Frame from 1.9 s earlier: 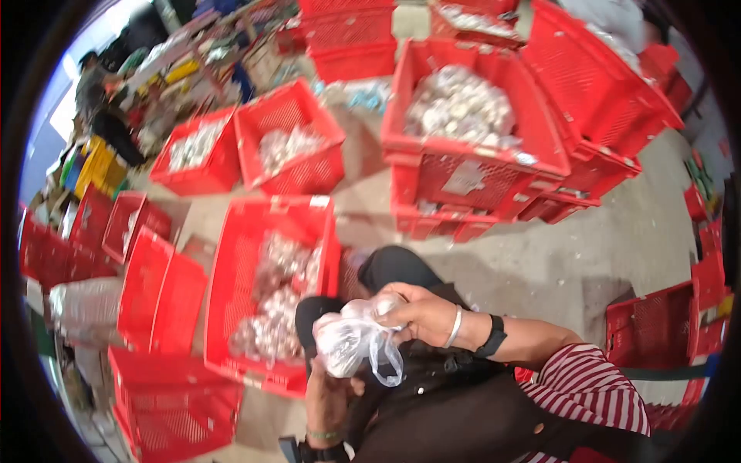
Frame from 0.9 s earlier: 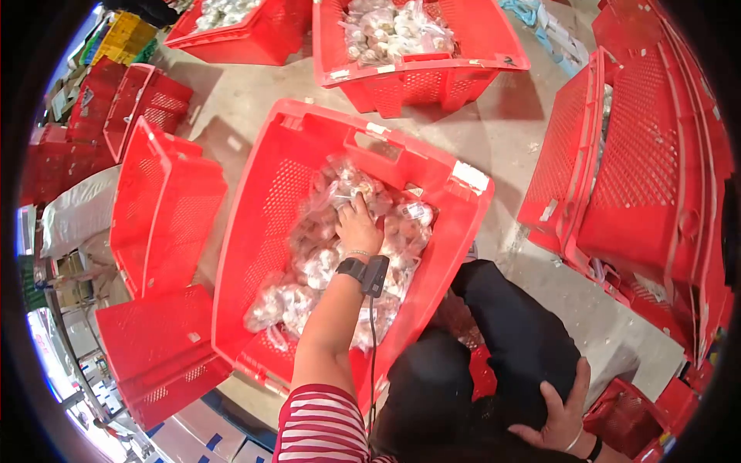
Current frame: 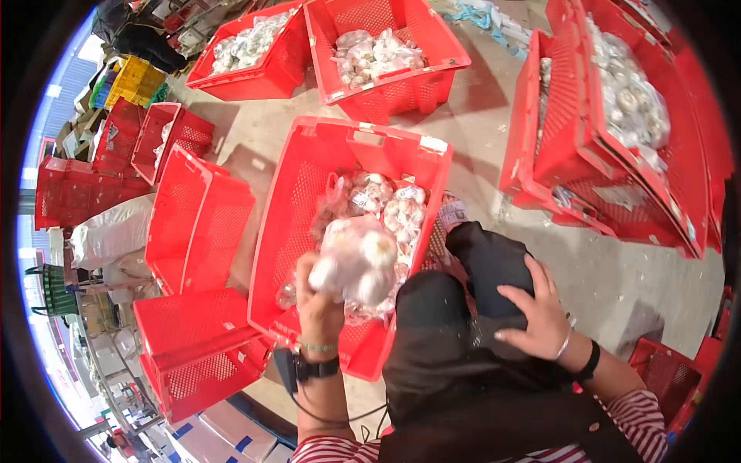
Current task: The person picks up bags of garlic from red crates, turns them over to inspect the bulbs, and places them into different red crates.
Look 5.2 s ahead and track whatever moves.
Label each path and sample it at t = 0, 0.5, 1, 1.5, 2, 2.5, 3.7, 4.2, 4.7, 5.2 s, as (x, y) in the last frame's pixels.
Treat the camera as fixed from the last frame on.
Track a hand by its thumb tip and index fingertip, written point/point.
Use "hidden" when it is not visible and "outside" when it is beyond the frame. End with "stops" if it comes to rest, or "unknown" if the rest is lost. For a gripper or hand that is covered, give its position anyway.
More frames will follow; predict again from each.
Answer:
clear plastic bag of garlic: (357, 259) outside outside (498, 455) (500, 456) (500, 448) (716, 217) hidden hidden hidden
clear plastic bag of garlic: hidden hidden hidden hidden hidden hidden hidden (381, 276) (384, 284) (332, 331)
left hand: (334, 286)/(322, 259) outside/(424, 441) (489, 452)/(489, 425) (460, 448)/(477, 413) (487, 453)/(483, 420) (474, 453)/(470, 399) (396, 348)/(386, 329) (370, 280)/(360, 265) (380, 291)/(378, 276) (330, 362)/(302, 340)
right hand: (503, 336)/(506, 292) (484, 449)/(472, 409) outside/(498, 430) (504, 444)/(499, 411) (503, 451)/(496, 408) (510, 426)/(492, 397) (711, 244)/(722, 218) (508, 329)/(514, 279) (502, 311)/(509, 268) (503, 335)/(511, 294)

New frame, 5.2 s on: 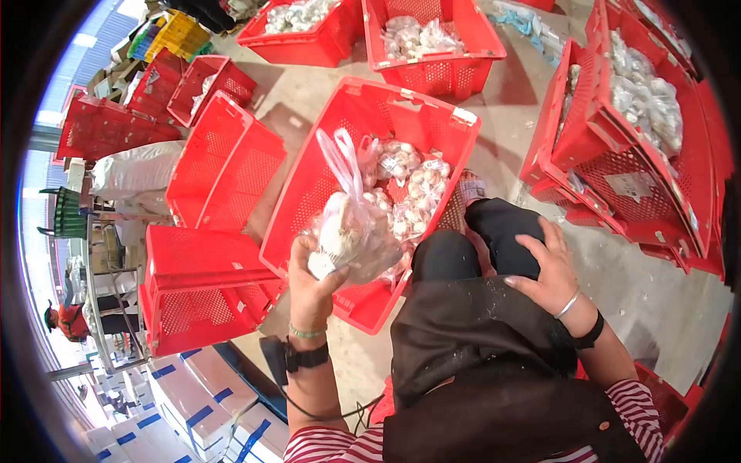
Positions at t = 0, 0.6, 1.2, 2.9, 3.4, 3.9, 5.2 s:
clear plastic bag of garlic: (353, 237) (495, 380) (501, 403) (505, 361) (692, 113) hidden hidden
clear plastic bag of garlic: (343, 242) (343, 242) (343, 242) (343, 242) (343, 242) (344, 239) (466, 371)
left hand: (343, 270)/(322, 242) (463, 412)/(461, 343) (465, 396)/(484, 359) (491, 390)/(473, 332) (357, 258)/(342, 248) (365, 228)/(341, 221) (454, 420)/(452, 356)
right hand: (513, 280)/(522, 236) (506, 393)/(510, 329) (534, 375)/(513, 347) (538, 357)/(534, 308) (703, 188)/(702, 164) (516, 260)/(534, 206) (501, 407)/(487, 343)

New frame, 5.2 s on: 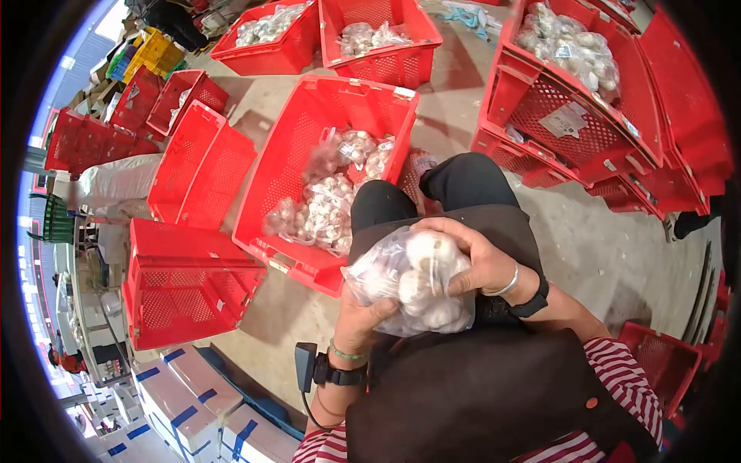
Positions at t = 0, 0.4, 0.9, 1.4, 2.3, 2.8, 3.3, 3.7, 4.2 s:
clear plastic bag of garlic: (413, 281) (413, 287) (419, 285) (422, 269) (421, 259) (426, 257) (543, 130) hidden hidden
left hand: (393, 304)/(388, 251) (403, 310)/(388, 255) (403, 300)/(390, 251) (378, 251)/(396, 238) (406, 277)/(400, 236) (408, 269)/(384, 230) (351, 229)/(352, 217) (297, 212)/(281, 203) (285, 219)/(281, 216)
right hand: (444, 289)/(416, 229) (438, 303)/(424, 247) (437, 264)/(422, 244) (439, 245)/(426, 229) (456, 242)/(440, 207) (454, 238)/(442, 207) (567, 134)/(565, 117) (554, 109)/(559, 86) (445, 180)/(443, 156)

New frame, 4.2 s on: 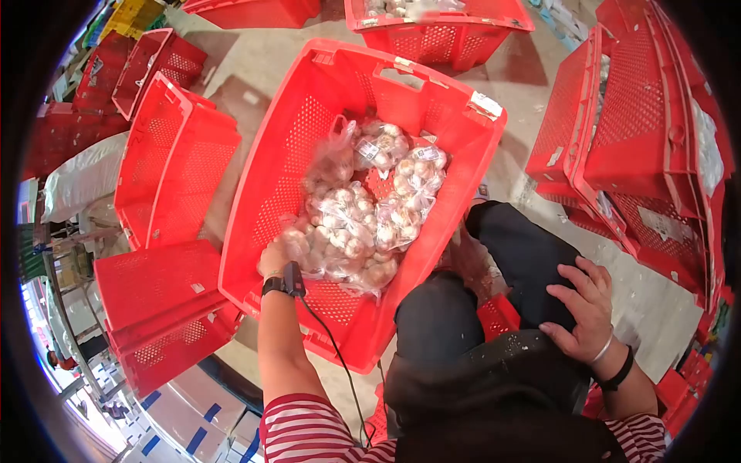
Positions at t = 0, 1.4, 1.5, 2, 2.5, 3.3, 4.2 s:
clear plastic bag of garlic: (295, 247) outside outside outside outside outside hidden
left hand: (284, 248)/(278, 244) outside/(475, 462) outside outside outside/(489, 458) outside/(473, 454) (396, 344)/(394, 323)
right hand: (548, 326)/(558, 291) outside/(517, 449) outside/(524, 448) outside/(522, 458) outside/(511, 457) outside/(516, 433) unknown

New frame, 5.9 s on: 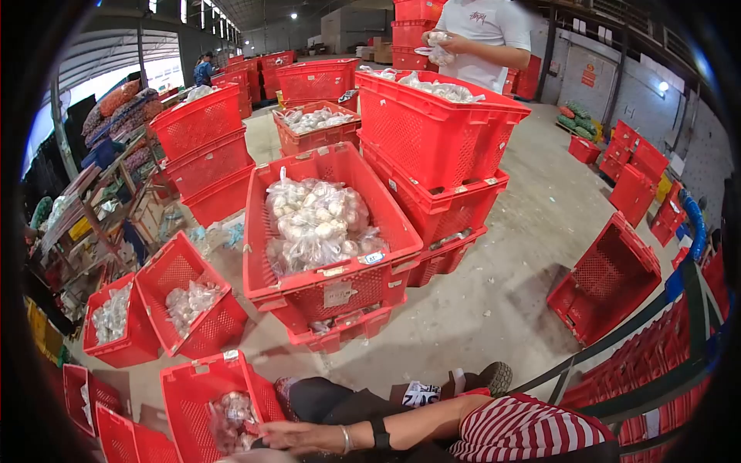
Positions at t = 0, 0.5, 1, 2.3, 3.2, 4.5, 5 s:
clear plastic bag of garlic: (259, 457) outside outside outside outside (302, 336) hidden
left hand: outside/(299, 458) outside outside outside outside/(310, 460) outside/(242, 453) (234, 434)/(222, 435)
right hand: (291, 444)/(259, 447) outside outside outside/(318, 458) outside/(307, 438) (318, 311)/(309, 296) (310, 420)/(291, 384)

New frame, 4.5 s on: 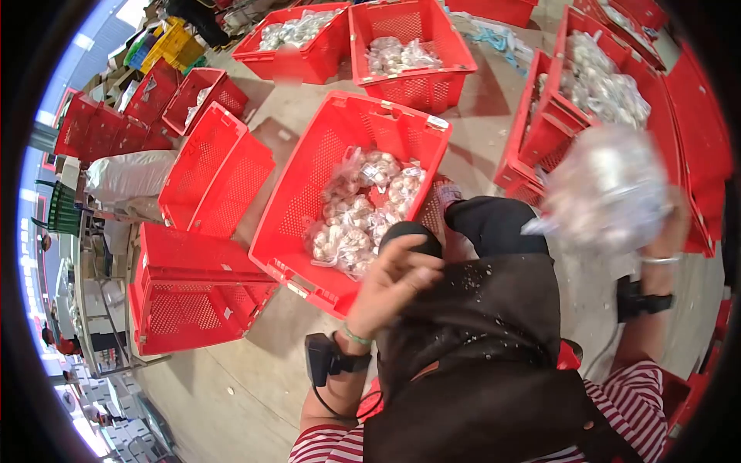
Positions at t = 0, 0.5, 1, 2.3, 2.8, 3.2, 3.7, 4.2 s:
clear plastic bag of garlic: (344, 182) (344, 182) (344, 178) (456, 344) (470, 358) (488, 328) (488, 331) (499, 318)
left hand: (421, 270)/(420, 238) (362, 193)/(347, 186) (353, 186)/(344, 183) (440, 362)/(442, 322) (435, 338)/(453, 318) (477, 350)/(477, 313) (466, 348)/(475, 312) (468, 323)/(476, 306)
right hand: (647, 196)/(645, 174) (498, 253)/(512, 205) (489, 226)/(502, 191) (481, 355)/(468, 313) (499, 355)/(476, 321) (535, 311)/(505, 280) (515, 297)/(500, 279) (533, 322)/(521, 283)

